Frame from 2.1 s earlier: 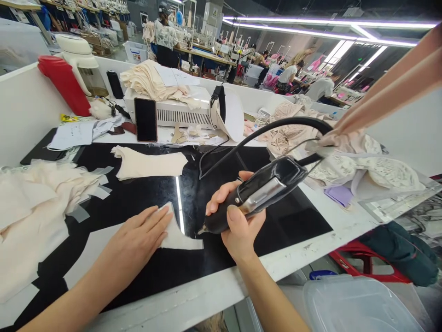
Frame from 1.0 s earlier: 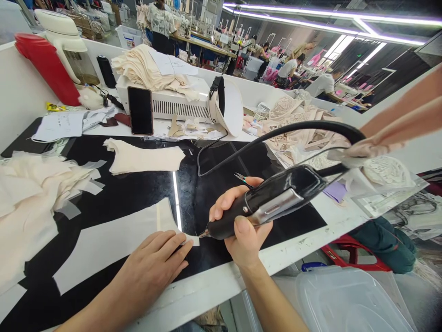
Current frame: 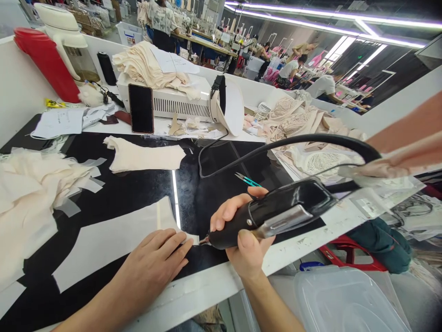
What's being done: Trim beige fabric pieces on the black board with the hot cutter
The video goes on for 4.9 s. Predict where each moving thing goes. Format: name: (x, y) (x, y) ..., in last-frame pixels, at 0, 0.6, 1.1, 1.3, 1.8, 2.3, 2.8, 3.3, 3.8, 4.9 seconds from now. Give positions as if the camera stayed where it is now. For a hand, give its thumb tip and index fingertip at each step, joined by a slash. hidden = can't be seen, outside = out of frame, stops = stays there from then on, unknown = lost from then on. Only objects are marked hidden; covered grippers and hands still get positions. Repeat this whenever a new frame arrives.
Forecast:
black handheld hot cutter: (271, 214) (272, 216) (250, 199) (244, 199) (258, 203) (262, 208) (248, 210) (260, 214) (260, 181) (234, 159)
beige fabric piece: (117, 237) (119, 237) (120, 237) (119, 236) (119, 238) (118, 238) (118, 239) (118, 238) (154, 224) (146, 242)
left hand: (187, 257)/(193, 243) (176, 257)/(185, 245) (175, 256)/(185, 244) (175, 255)/(186, 245) (175, 255)/(188, 245) (174, 255)/(187, 245) (175, 256)/(186, 244) (175, 257)/(185, 245) (145, 248)/(165, 239) (172, 224)/(185, 204)
right hand: (241, 228)/(252, 193) (238, 230)/(253, 197) (223, 211)/(238, 184) (216, 209)/(230, 184) (228, 209)/(240, 187) (230, 217)/(241, 191) (222, 223)/(234, 194) (231, 223)/(243, 196) (237, 179)/(251, 167) (203, 167)/(219, 164)

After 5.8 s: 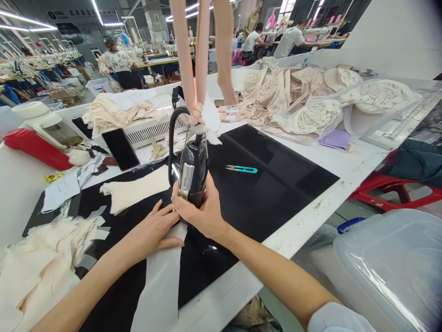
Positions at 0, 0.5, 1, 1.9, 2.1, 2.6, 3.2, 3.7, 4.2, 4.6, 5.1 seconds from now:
black handheld hot cutter: (193, 172) (189, 181) (187, 183) (195, 181) (193, 187) (202, 196) (195, 192) (168, 177) (167, 178) (172, 180) (173, 182)
beige fabric piece: (164, 272) (163, 275) (164, 276) (148, 278) (147, 278) (156, 275) (156, 280) stops
left hand: (183, 241)/(191, 213) (183, 249)/(191, 215) (183, 252)/(190, 214) (141, 257)/(168, 253) (155, 239)/(170, 231) (160, 239)/(176, 227) (158, 244)/(176, 232) stops
right hand: (167, 199)/(185, 186) (162, 210)/(184, 196) (159, 212)/(180, 197) (166, 207)/(182, 191) (165, 212)/(179, 193) (178, 229)/(186, 193) (177, 215)/(183, 186) (149, 190)/(163, 171) (148, 192)/(161, 172) (151, 194)/(166, 174) (155, 194)/(168, 176)

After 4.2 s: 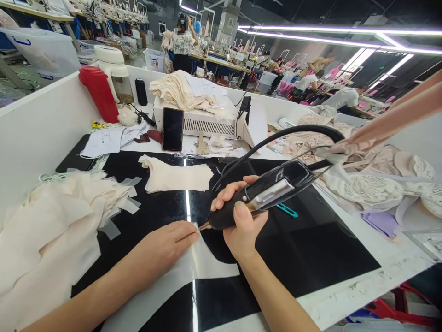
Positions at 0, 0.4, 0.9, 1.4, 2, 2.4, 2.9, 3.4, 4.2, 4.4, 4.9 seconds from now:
black handheld hot cutter: (260, 195) (270, 201) (266, 203) (277, 212) (275, 209) (299, 222) (285, 216) (283, 220) (335, 251) (337, 254) (331, 244)
beige fabric piece: (169, 278) (168, 279) (167, 277) (166, 279) (167, 277) (170, 283) (173, 279) (173, 280) (184, 244) (160, 257) (157, 259)
left hand: (181, 242)/(201, 238) (179, 241)/(200, 240) (180, 240)/(199, 240) (178, 241)/(199, 243) (176, 239)/(200, 242) (178, 248)/(207, 253) (176, 254)/(203, 255) (175, 256)/(205, 259) (184, 261)/(210, 260) (197, 270)/(219, 268) (198, 271)/(215, 267)
right hand: (233, 199)/(245, 181) (240, 204)/(251, 187) (239, 205)/(251, 189) (250, 217)/(260, 196) (245, 215)/(256, 197) (265, 228)/(275, 205) (248, 227)/(261, 211) (250, 229)/(262, 213) (293, 262)/(300, 229) (296, 264)/(301, 231) (292, 257)/(297, 228)

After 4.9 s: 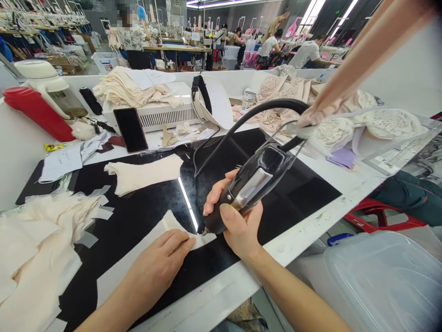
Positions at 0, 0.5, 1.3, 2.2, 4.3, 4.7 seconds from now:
black handheld hot cutter: (249, 185) (238, 184) (231, 181) (225, 183) (214, 175) (214, 175)
beige fabric piece: (138, 251) (138, 251) (139, 250) (135, 252) hidden (142, 225)
right hand: (218, 205)/(229, 183) (205, 202)/(217, 188) (198, 199)/(210, 184) (193, 199)/(208, 181) unknown

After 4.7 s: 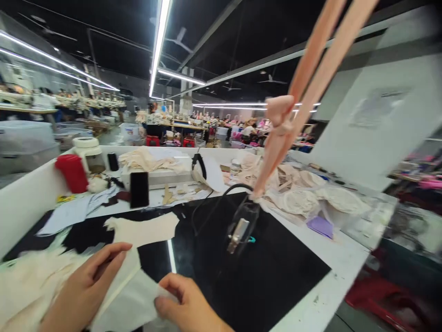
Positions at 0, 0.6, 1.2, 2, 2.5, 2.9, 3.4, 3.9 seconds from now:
beige fabric piece: (130, 297) (146, 235) stops
beige fabric piece: hidden hidden hidden hidden outside outside (90, 308) (108, 291)
left hand: (122, 256)/(123, 250) (122, 221)/(124, 222) (127, 227)/(124, 228) (35, 261)/(55, 249) outside outside (86, 271)/(87, 287) (106, 259)/(106, 277)
right hand: (148, 311)/(152, 307) (173, 220)/(173, 223) (171, 222)/(173, 224) (175, 219)/(175, 219) (176, 220)/(178, 218) (175, 221)/(177, 219) (145, 233)/(133, 235) (113, 280)/(113, 281)

